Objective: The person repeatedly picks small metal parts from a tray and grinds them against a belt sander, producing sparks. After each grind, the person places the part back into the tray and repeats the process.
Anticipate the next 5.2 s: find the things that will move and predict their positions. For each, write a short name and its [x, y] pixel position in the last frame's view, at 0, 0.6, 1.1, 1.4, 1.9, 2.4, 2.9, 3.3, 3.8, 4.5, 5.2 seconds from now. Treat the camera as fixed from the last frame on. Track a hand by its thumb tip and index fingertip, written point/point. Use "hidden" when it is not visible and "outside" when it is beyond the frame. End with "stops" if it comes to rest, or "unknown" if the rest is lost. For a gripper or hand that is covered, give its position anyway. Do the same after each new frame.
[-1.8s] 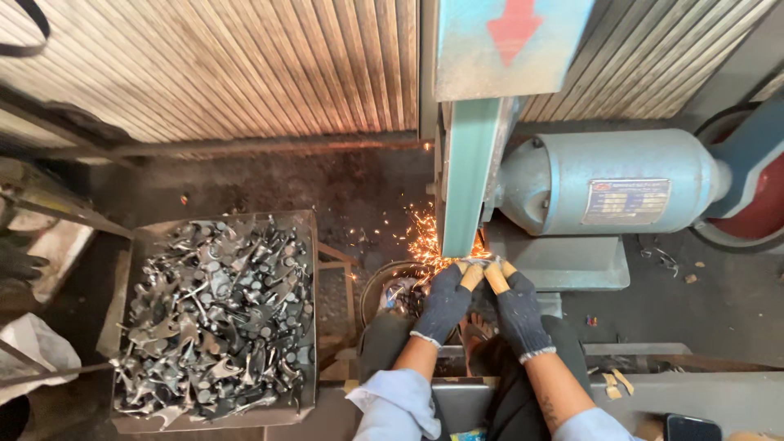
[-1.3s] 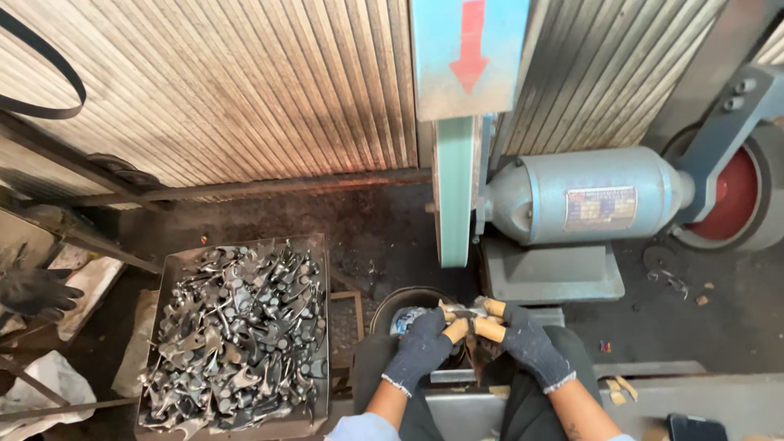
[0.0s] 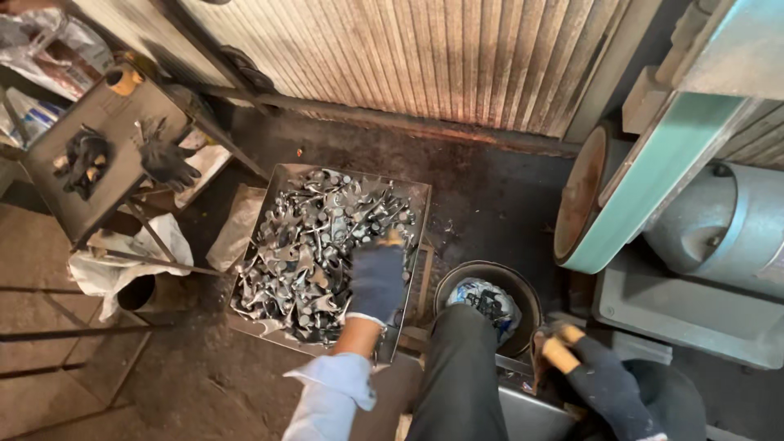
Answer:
small forked metal part: hidden [505, 314] [559, 303] [551, 258] [562, 257] [553, 305] [546, 260] [554, 273] [573, 278] hidden hidden
left hand: [401, 246]/[397, 260] [487, 308]/[487, 289] [553, 308]/[558, 313] [551, 258]/[551, 263] [561, 260]/[558, 263] [553, 315]/[553, 294] [548, 260]/[549, 262] [552, 272]/[549, 275] [577, 282]/[571, 281] [414, 219]/[410, 217] [566, 315]/[565, 324]
right hand: [552, 350]/[561, 329] [519, 336]/[505, 326] [573, 312]/[554, 307] [559, 259]/[547, 263] [570, 256]/[555, 257] [574, 303]/[558, 298] [552, 259]/[550, 257] [560, 269]/[551, 270] [582, 288]/[584, 283] [508, 363]/[511, 336] [585, 326]/[575, 310]

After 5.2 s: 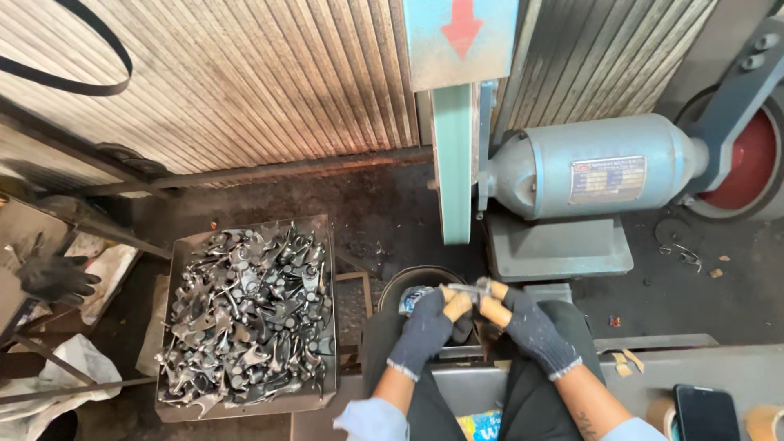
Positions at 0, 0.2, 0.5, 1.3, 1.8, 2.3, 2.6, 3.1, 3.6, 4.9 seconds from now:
small forked metal part: [469, 289] [457, 249] [458, 251] [460, 293] [466, 265] [484, 290] hidden hidden hidden hidden
small forked metal part: hidden hidden hidden hidden hidden hidden hidden [470, 345] [514, 369] [522, 368]
left hand: [467, 295]/[471, 302] [458, 248]/[463, 252] [456, 245]/[459, 250] [462, 304]/[463, 306] [464, 264]/[466, 263] [477, 293]/[463, 287] [317, 285]/[304, 276] [490, 358]/[461, 326] [519, 387]/[526, 395] [538, 380]/[518, 350]
right hand: [482, 297]/[473, 287] [462, 244]/[455, 250] [458, 242]/[454, 246] [475, 298]/[473, 306] [467, 262]/[461, 267] [506, 302]/[513, 284] [464, 369]/[463, 346] [472, 389]/[488, 328] [539, 404]/[518, 360] [540, 366]/[524, 342]

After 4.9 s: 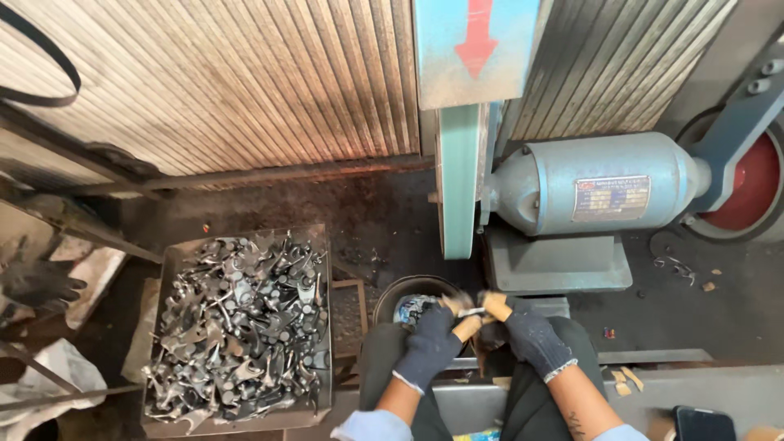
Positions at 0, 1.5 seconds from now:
small forked metal part: [473, 311] [290, 278]
left hand: [482, 316]/[470, 298] [314, 284]/[302, 282]
right hand: [486, 310]/[477, 295] [447, 341]/[454, 324]

